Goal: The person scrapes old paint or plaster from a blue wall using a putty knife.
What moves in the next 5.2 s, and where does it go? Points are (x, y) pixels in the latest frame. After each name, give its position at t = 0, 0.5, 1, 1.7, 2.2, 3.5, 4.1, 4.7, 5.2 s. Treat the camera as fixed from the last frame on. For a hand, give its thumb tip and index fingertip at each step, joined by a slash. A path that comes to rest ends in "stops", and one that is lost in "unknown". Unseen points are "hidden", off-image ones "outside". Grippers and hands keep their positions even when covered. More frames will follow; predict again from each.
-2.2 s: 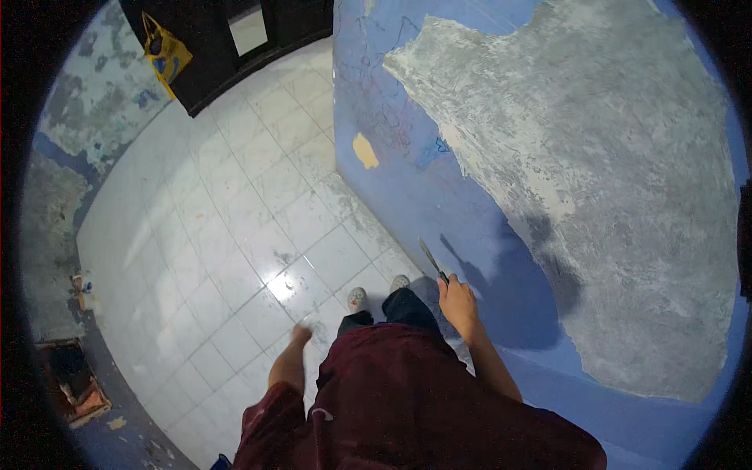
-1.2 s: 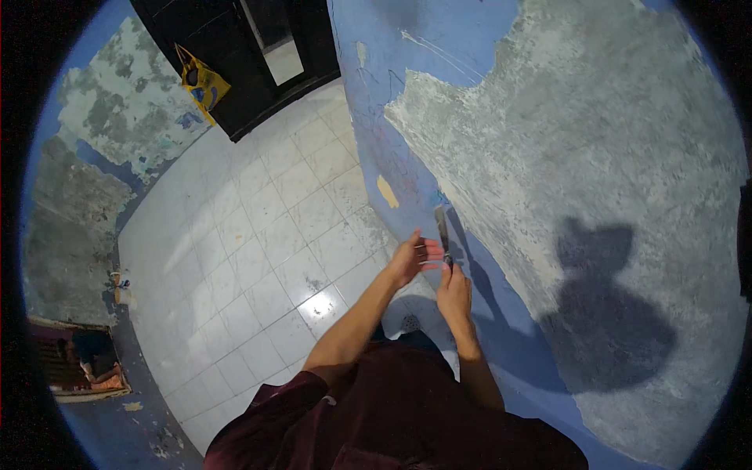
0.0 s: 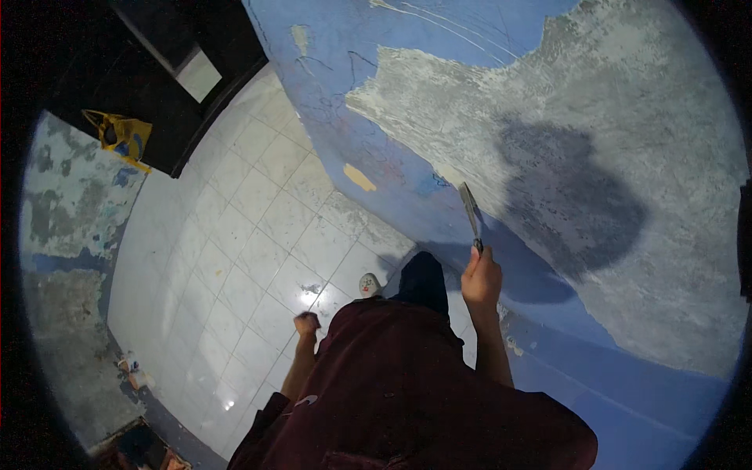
metal putty knife with black handle: (475, 227) (519, 284) (511, 278) (569, 322) (504, 278) (498, 241) (494, 236) (498, 230) (495, 225)
left hand: (310, 313)/(315, 316) (308, 301)/(305, 305) (310, 319)/(312, 324) (246, 375)/(249, 377) (295, 294)/(297, 297) (491, 225)/(498, 246) (479, 218)/(488, 244) (512, 239)/(488, 220) (500, 239)/(491, 221)
right hand: (472, 248)/(476, 254) (515, 299)/(516, 306) (500, 294)/(501, 296) (556, 327)/(549, 334) (492, 278)/(496, 277) (495, 266)/(497, 255) (495, 271)/(496, 258) (497, 272)/(505, 254) (494, 274)/(498, 252)

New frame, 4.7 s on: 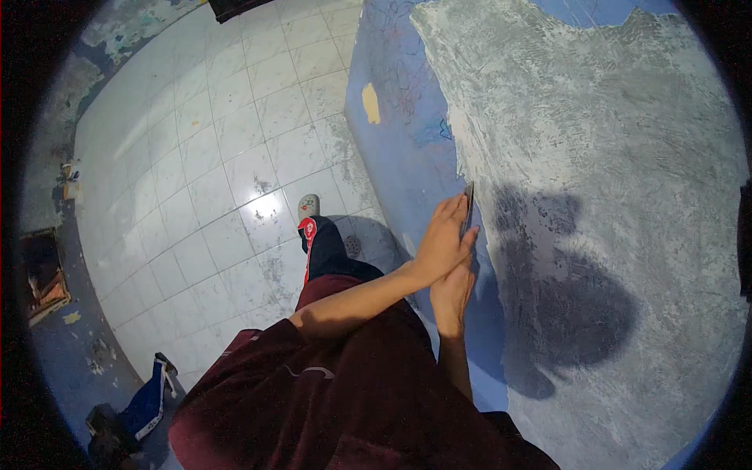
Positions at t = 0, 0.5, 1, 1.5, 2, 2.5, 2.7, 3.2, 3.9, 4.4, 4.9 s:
metal putty knife with black handle: (469, 214) (470, 206) (471, 204) (469, 201) (467, 198) (465, 184) (462, 175) (475, 209) (484, 281) (487, 263) (483, 258)
left hand: (478, 231)/(465, 198) (465, 223)/(467, 199) (465, 218)/(468, 202) (465, 212)/(464, 198) (462, 209)/(465, 196) (464, 202)/(466, 186) (464, 204)/(468, 185) (473, 229)/(474, 207) (484, 297)/(487, 261) (479, 288)/(473, 283) (480, 280)/(474, 275)
right hand: (443, 253)/(461, 243) (438, 253)/(455, 236) (444, 250)/(454, 237) (436, 246)/(454, 227) (435, 243)/(447, 231) (438, 240)/(450, 222) (438, 239)/(453, 221) (447, 263)/(457, 250) (457, 318)/(473, 308) (460, 309)/(472, 301) (466, 306)/(470, 303)

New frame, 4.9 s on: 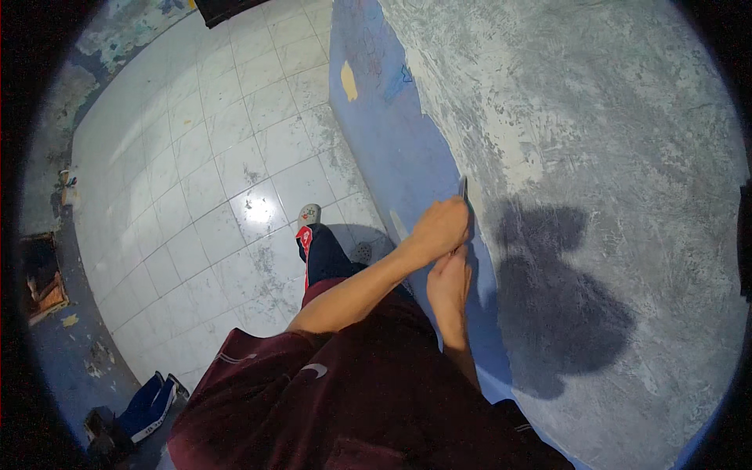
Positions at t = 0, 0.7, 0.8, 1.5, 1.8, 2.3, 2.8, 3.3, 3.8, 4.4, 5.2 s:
metal putty knife with black handle: (463, 197) (469, 215) (469, 212) (466, 210) (465, 209) (464, 214) (465, 215) (465, 212) (464, 204) (467, 206) (467, 198)
left hand: (463, 223)/(456, 219) (475, 228)/(464, 192) (475, 227)/(464, 191) (464, 227)/(463, 183) (463, 219)/(461, 178) (465, 224)/(461, 180) (464, 223)/(461, 179) (465, 220)/(465, 184) (470, 217)/(464, 177) (463, 205)/(457, 163) (471, 203)/(458, 163)
right hand: (448, 250)/(454, 248) (443, 256)/(458, 239) (443, 254)/(456, 239) (440, 250)/(452, 235) (442, 248)/(451, 229) (442, 248)/(453, 230) (440, 246)/(452, 230) (442, 240)/(454, 228) (446, 242)/(453, 230) (442, 240)/(454, 219) (448, 233)/(458, 220)

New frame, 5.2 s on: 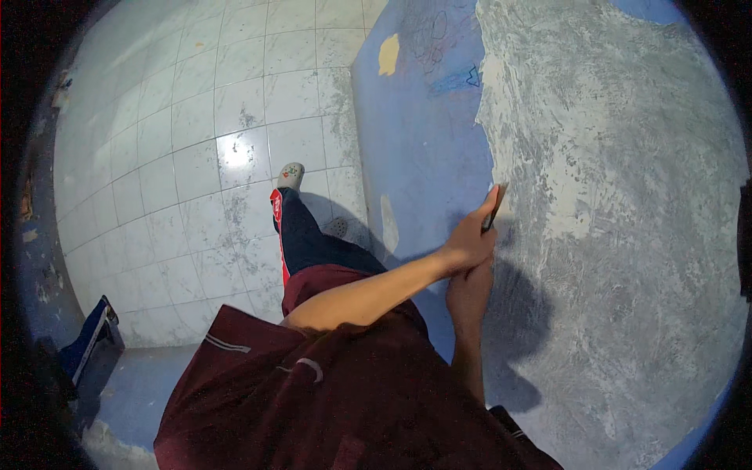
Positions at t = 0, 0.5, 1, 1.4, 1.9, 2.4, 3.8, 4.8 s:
metal putty knife with black handle: (490, 217) (489, 214) (486, 197) (493, 211) (489, 212) (471, 179) (490, 202) (479, 210)
left hand: (491, 223)/(491, 179) (490, 226)/(493, 183) (490, 212)/(491, 173) (492, 221)/(496, 179) (487, 219)/(494, 180) (472, 194)/(474, 154) (489, 184)/(480, 215) (485, 182)/(474, 208)
right hand: (464, 247)/(475, 236) (466, 250)/(477, 234) (463, 236)/(472, 223) (467, 240)/(476, 227) (464, 246)/(470, 232) (450, 217)/(456, 204) (473, 228)/(460, 229) (458, 237)/(457, 236)

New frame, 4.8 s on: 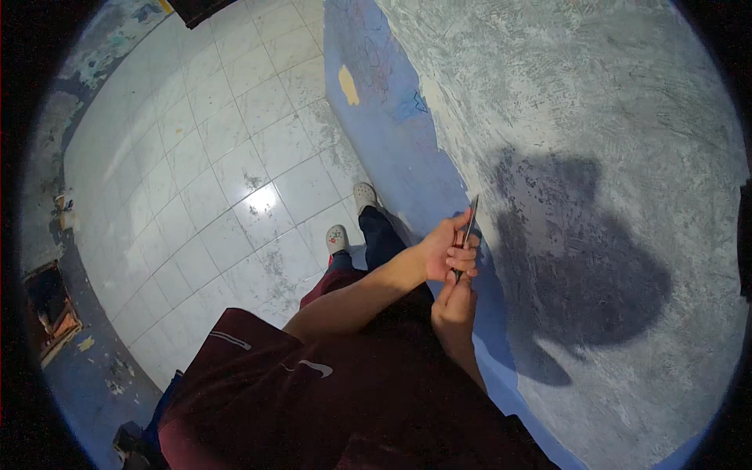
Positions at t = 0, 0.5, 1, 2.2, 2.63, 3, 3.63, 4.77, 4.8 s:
metal putty knife with black handle: (466, 235) (469, 238) (467, 229) (467, 203) (471, 203) (473, 201) (479, 208) (474, 192) (472, 193)
left hand: (467, 203)/(460, 236) (468, 202)/(464, 239) (476, 232)/(466, 221) (466, 229)/(468, 195) (465, 225)/(471, 190) (465, 229)/(474, 195) (468, 228)/(475, 200) (466, 220)/(478, 190) (466, 222)/(480, 191)
right hand: (451, 269)/(453, 263) (451, 270)/(455, 259) (445, 268)/(459, 246) (444, 263)/(446, 254) (445, 264)/(449, 252) (441, 267)/(449, 251) (441, 264)/(446, 253) (431, 251)/(438, 247) (430, 252)/(437, 248)

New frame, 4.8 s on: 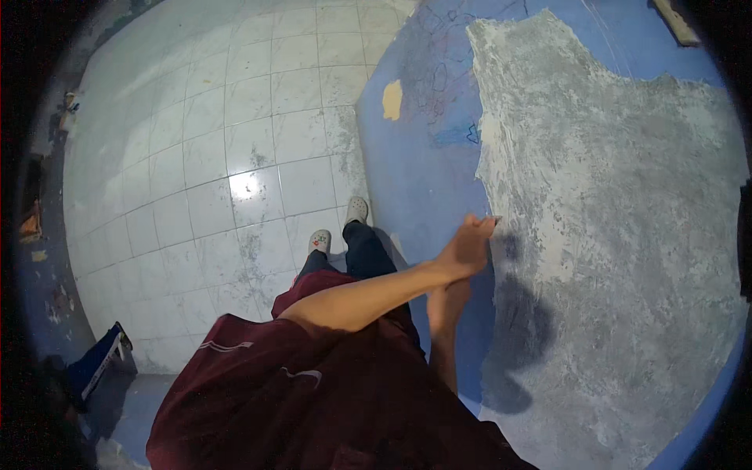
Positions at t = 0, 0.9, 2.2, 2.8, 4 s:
metal putty knife with black handle: (493, 224) (484, 241) (485, 237) (477, 235) (465, 228)
left hand: (479, 249)/(498, 226) (477, 257)/(485, 233) (479, 252)/(485, 227) (476, 245)/(480, 229) (470, 235)/(468, 234)
right hand: (447, 265)/(448, 266) (453, 269)/(461, 264) (454, 271)/(459, 263) (448, 266)/(457, 256) (446, 258)/(454, 251)

